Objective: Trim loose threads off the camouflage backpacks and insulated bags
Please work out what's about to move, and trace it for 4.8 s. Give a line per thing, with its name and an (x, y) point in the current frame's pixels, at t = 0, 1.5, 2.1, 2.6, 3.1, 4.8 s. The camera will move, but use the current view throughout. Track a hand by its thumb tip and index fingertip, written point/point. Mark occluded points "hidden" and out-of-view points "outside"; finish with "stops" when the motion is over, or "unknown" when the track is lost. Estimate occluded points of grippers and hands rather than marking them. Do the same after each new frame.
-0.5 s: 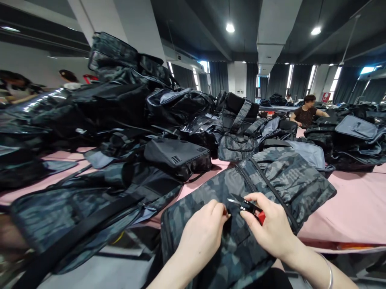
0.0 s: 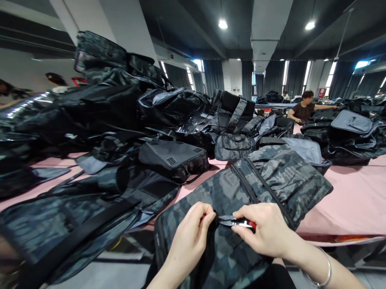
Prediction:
camouflage backpack: (241, 205) (243, 197) stops
red-handled thread snips: (239, 222) (271, 203) (257, 222) (266, 221) (263, 215) (251, 215)
left hand: (211, 213)/(209, 224) (239, 209)/(236, 218) (238, 213)/(234, 223) (234, 219)/(231, 223) (205, 258)/(200, 273) (186, 246)/(189, 233)
right hand: (234, 229)/(234, 223) (263, 209)/(263, 197) (260, 233)/(255, 222) (263, 227)/(261, 212) (262, 220)/(260, 208) (251, 220)/(249, 209)

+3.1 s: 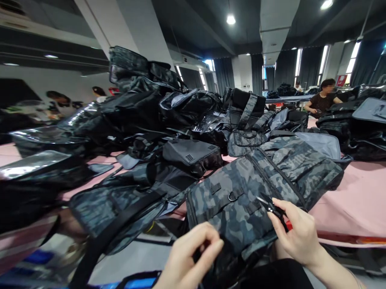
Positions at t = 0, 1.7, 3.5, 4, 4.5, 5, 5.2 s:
camouflage backpack: (256, 193) (256, 193) (260, 234) (262, 227) (265, 227) (259, 231) (259, 229)
red-handled thread snips: (274, 210) (262, 210) (247, 192) (223, 196) (227, 199) (223, 211) (219, 218)
left hand: (220, 247)/(216, 260) (203, 234)/(206, 224) unknown
right hand: (274, 215)/(271, 204) (263, 215)/(261, 204) (243, 195)/(242, 194) (222, 200)/(221, 198) (223, 202)/(220, 199) (220, 213)/(217, 209) (217, 222)/(214, 220)

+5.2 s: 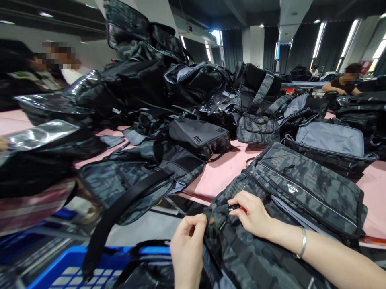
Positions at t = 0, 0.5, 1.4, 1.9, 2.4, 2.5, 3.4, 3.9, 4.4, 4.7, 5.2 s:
red-handled thread snips: (235, 206) (234, 208) (233, 210) (238, 210) (236, 214) (238, 211) (228, 213) (241, 198) (236, 206) stops
left hand: (204, 215)/(202, 226) (208, 220)/(204, 231) (210, 220)/(205, 229) (225, 226)/(223, 225) (219, 223)/(218, 218) (226, 225)/(223, 215) (215, 226)/(215, 221) (218, 217)/(219, 213) (228, 211)/(224, 210) stops
right hand: (233, 211)/(229, 208) (233, 212)/(228, 209) (232, 211)/(229, 211) (230, 210)/(232, 215) (227, 218)/(230, 223) (229, 215)/(231, 222) (230, 215)/(226, 213) (237, 201)/(236, 198) (239, 210)/(238, 205) stops

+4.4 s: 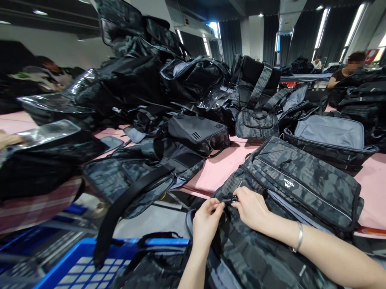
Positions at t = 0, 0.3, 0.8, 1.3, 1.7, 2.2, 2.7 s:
right hand: (236, 203)/(235, 198) (236, 203)/(235, 199) (235, 203)/(234, 199) (234, 203)/(232, 199) (226, 205)/(225, 203) (234, 203)/(232, 198) (232, 203)/(231, 200)

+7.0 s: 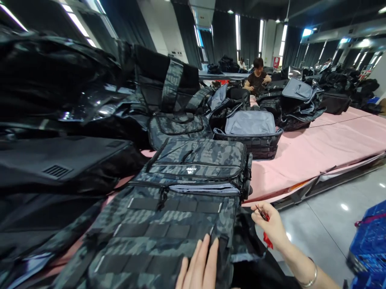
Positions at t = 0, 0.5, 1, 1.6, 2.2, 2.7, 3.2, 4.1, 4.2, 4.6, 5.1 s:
camouflage backpack: hidden (171, 224) (169, 225) (172, 217) (188, 192) (195, 183) (196, 179) (194, 187) (191, 191) (191, 194) (189, 199)
red-handled thread snips: (265, 222) (253, 208) (215, 216) (216, 198) (263, 164) (284, 191) (262, 242) (259, 250) (261, 252) (268, 258) (262, 258)
right hand: (252, 215)/(253, 212) (246, 208)/(244, 206) (221, 209)/(211, 207) (218, 200)/(211, 203) (257, 164)/(258, 163) (278, 180)/(278, 182) (254, 235)/(259, 241) (250, 240)/(254, 246) unknown

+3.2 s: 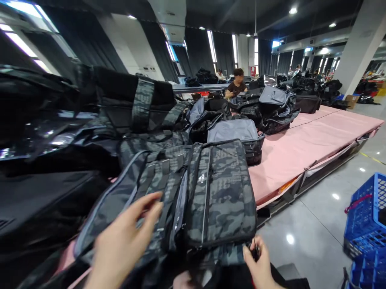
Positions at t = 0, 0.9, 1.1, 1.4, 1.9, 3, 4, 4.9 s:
camouflage backpack: (178, 201) (176, 210) (172, 215) (173, 218) (171, 224) (170, 227) (89, 245) (113, 217)
red-handled thread snips: (256, 251) (252, 261) (254, 263) (261, 267) (254, 269) (250, 262) (199, 203) (203, 174)
right hand: (247, 246)/(253, 251) (242, 252)/(248, 258) unknown

